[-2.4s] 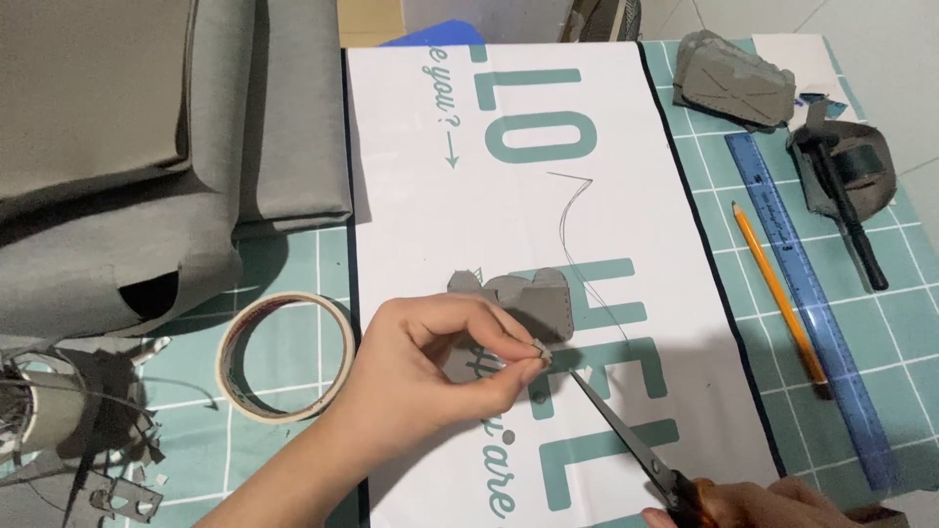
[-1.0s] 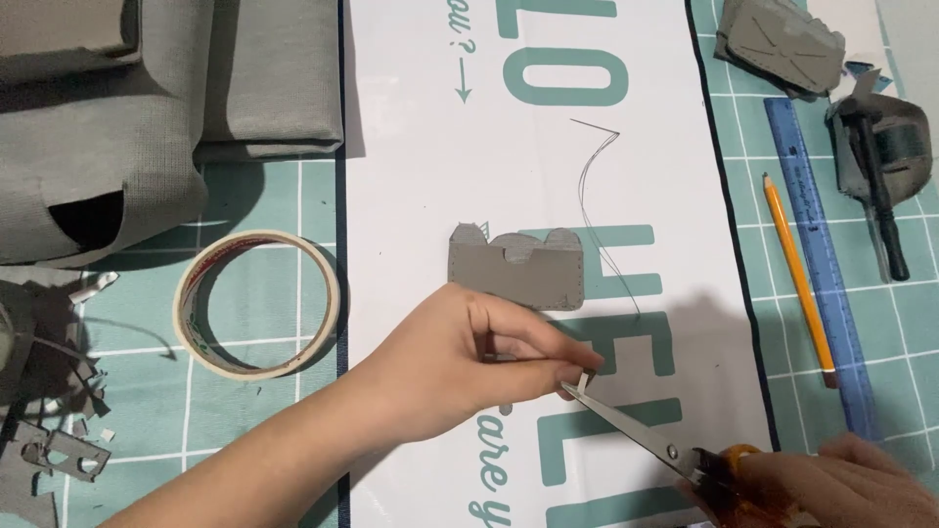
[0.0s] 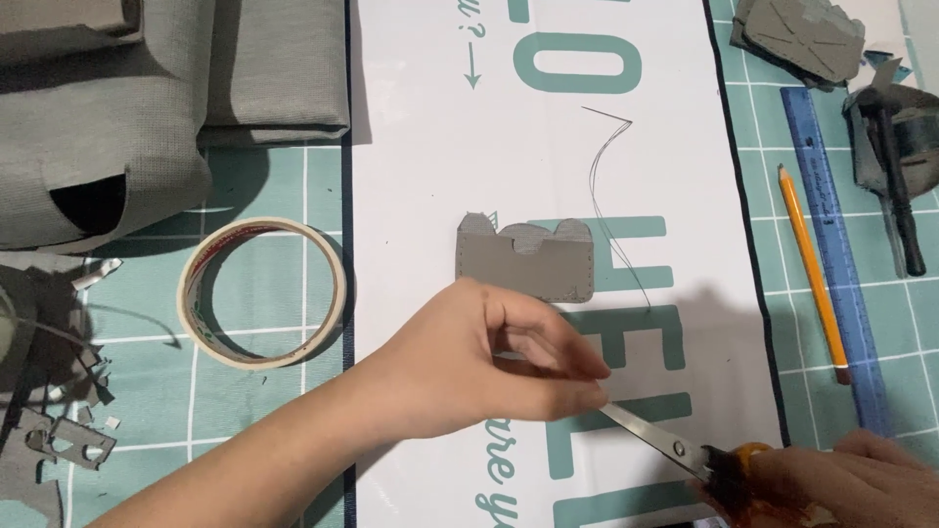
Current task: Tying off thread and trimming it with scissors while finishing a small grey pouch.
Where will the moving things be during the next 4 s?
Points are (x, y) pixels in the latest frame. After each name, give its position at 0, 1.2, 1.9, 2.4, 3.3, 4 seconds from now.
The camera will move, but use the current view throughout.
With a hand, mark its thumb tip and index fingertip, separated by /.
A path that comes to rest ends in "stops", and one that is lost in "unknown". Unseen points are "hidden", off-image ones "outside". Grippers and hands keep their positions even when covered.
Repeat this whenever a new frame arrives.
orange-handled scissors: (681, 449) (785, 305) (794, 318) (732, 285) (688, 190) (688, 190)
tiny grey fabric ear cutout: (602, 386) (606, 350) (604, 355) (598, 313) (538, 250) (545, 231)
left hand: (598, 397)/(603, 383) (597, 355)/(605, 346) (603, 327)/(599, 353) (586, 321)/(593, 308) (534, 256)/(539, 241) (536, 238)/(551, 229)
right hand: outside/(742, 498) (623, 358)/(655, 358) (612, 368)/(646, 365) (748, 359)/(784, 327) (546, 266)/(527, 257) (546, 238)/(559, 238)

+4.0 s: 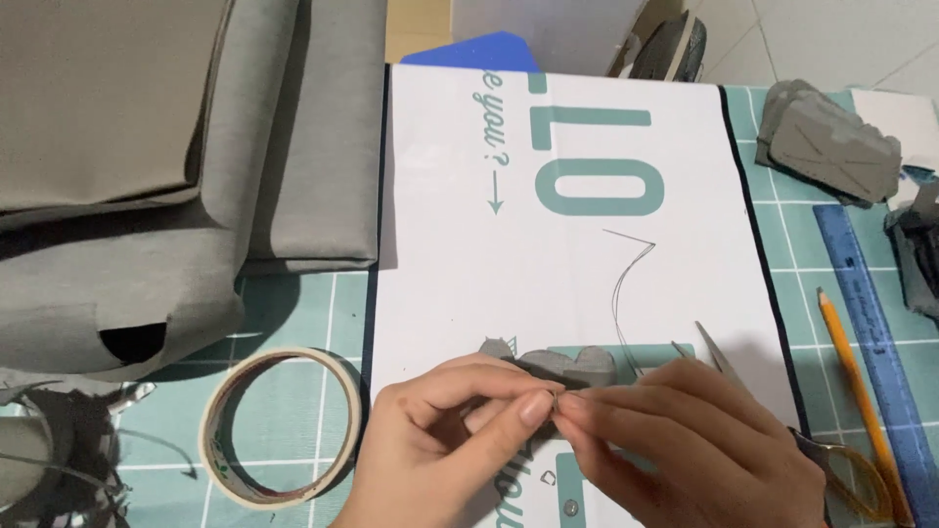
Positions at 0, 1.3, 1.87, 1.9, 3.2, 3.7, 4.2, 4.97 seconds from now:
left hand: (546, 401)/(563, 390) (543, 405)/(555, 416) (548, 416)/(555, 428) (550, 417)/(557, 427) (548, 412)/(555, 422) (550, 410)/(560, 436) (544, 423)/(560, 416) (545, 426)/(559, 435)
right hand: (556, 409)/(570, 410) (547, 410)/(567, 395) (549, 396)/(569, 402) (550, 397)/(571, 401) (571, 391)/(585, 399) (605, 387)/(605, 397) (615, 393)/(609, 386) (618, 396)/(620, 404)

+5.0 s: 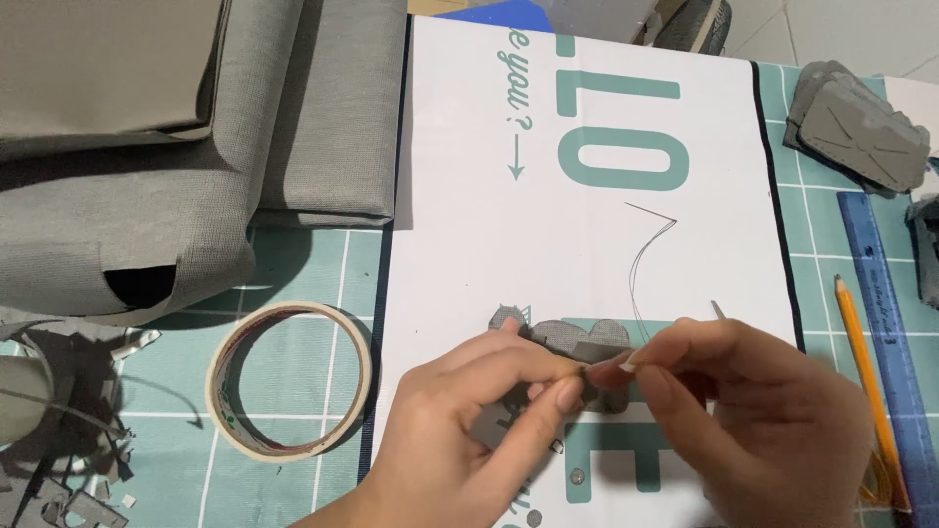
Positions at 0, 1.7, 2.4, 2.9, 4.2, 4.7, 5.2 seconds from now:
tiny grey fabric ear cutout: (584, 371) (607, 443) (640, 502) (561, 354) (500, 319) (502, 312) (506, 314)
left hand: (568, 387)/(581, 397) (566, 441)/(587, 420) outside/(648, 524) (530, 359)/(536, 335) (496, 362)/(481, 338) (498, 356)/(483, 331) (500, 361)/(470, 348)
right hand: (638, 365)/(640, 372) (688, 399)/(665, 390) (630, 445)/(619, 466) (578, 375)/(574, 387) (522, 313)/(518, 329) (521, 313)/(523, 320) (510, 323)/(531, 301)

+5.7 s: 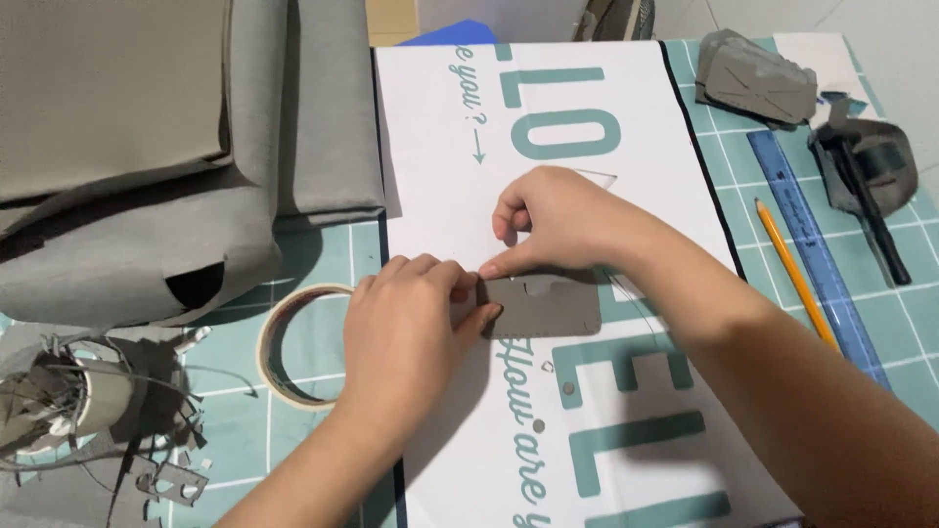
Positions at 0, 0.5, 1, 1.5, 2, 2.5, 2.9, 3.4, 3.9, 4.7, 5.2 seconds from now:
tiny grey fabric ear cutout: (547, 367) (547, 367) (547, 367) (544, 373) (589, 344) (574, 331) (582, 334) (580, 332) stops
left hand: (489, 311)/(458, 308) (474, 283)/(456, 295) (460, 257)/(454, 258) (479, 271)/(478, 278) (580, 348)/(592, 354) (565, 336)/(572, 342) (576, 348)/(578, 341) (573, 343)/(575, 339) (572, 345)/(573, 341) (569, 339)/(567, 339) (568, 341)/(567, 335)
right hand: (483, 277)/(508, 246) (596, 385)/(603, 399) (568, 389)/(571, 380) (550, 391)/(568, 373) (601, 352)/(588, 355) (609, 338)/(614, 331) (588, 337)/(598, 332) (585, 334)/(595, 334) (582, 330)/(593, 331) (588, 327)/(593, 327) (587, 324)/(595, 331)

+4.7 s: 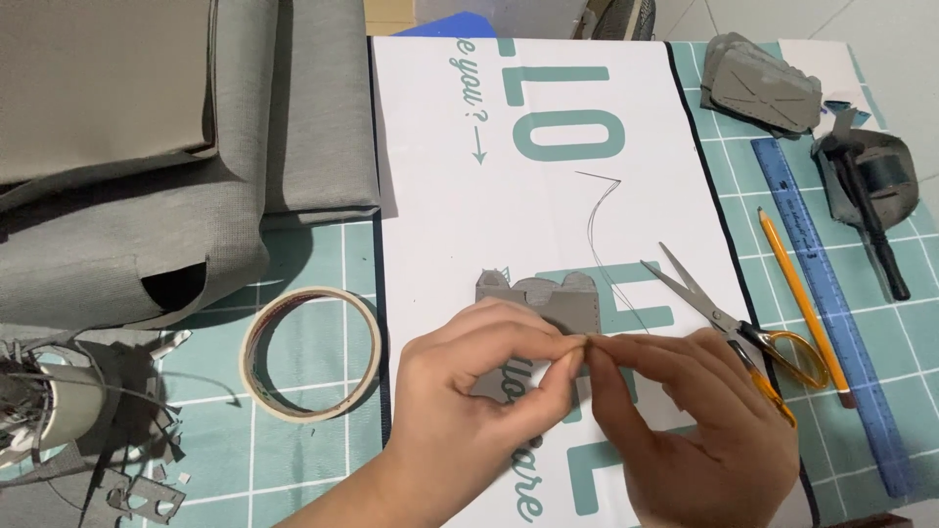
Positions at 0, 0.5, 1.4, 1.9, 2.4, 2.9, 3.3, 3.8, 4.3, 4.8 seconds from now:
tiny grey fabric ear cutout: (588, 340) (589, 339) (591, 347) (565, 319) (590, 346) (608, 356) (597, 282) (586, 273) (577, 273) (575, 274)
left hand: (579, 355)/(578, 355) (578, 357)/(578, 352) (578, 355)/(580, 356) (554, 323)/(562, 334) (564, 351)/(562, 337) (571, 374)/(583, 355) (580, 341)/(577, 329) (531, 382)/(562, 338) stops
right hand: (597, 341)/(602, 341) (596, 338)/(605, 346) (609, 345)/(607, 345) (543, 424)/(535, 389) (613, 348)/(597, 352) (611, 351)/(599, 359) (608, 293)/(607, 300) (587, 277)/(597, 288) (581, 276)/(590, 283) (580, 277)/(588, 283)

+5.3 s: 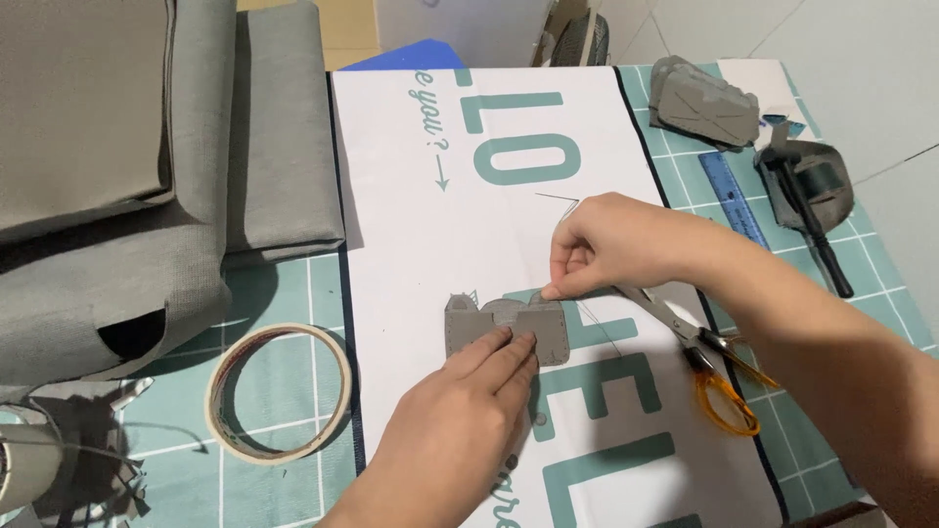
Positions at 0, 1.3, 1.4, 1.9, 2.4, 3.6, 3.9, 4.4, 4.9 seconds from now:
tiny round grey fabric cutout: hidden (543, 432) (543, 432) (543, 432) (546, 424) (566, 407) (560, 407) (552, 399) (521, 325)
left hand: (508, 410)/(532, 356) (509, 369)/(525, 346) (481, 346)/(503, 327) (474, 328)/(485, 345) (479, 337)/(488, 351) (555, 402)/(559, 425) (554, 404)/(555, 419) (547, 401)/(545, 414) (472, 400)/(504, 348)
right hand: (547, 297)/(570, 293) (551, 287)/(574, 293) (572, 301)/(582, 312) (569, 433)/(565, 406) (554, 431)/(553, 409) (582, 409)/(589, 409) (572, 413)/(577, 412) (568, 403)/(570, 408) (534, 325)/(534, 339)

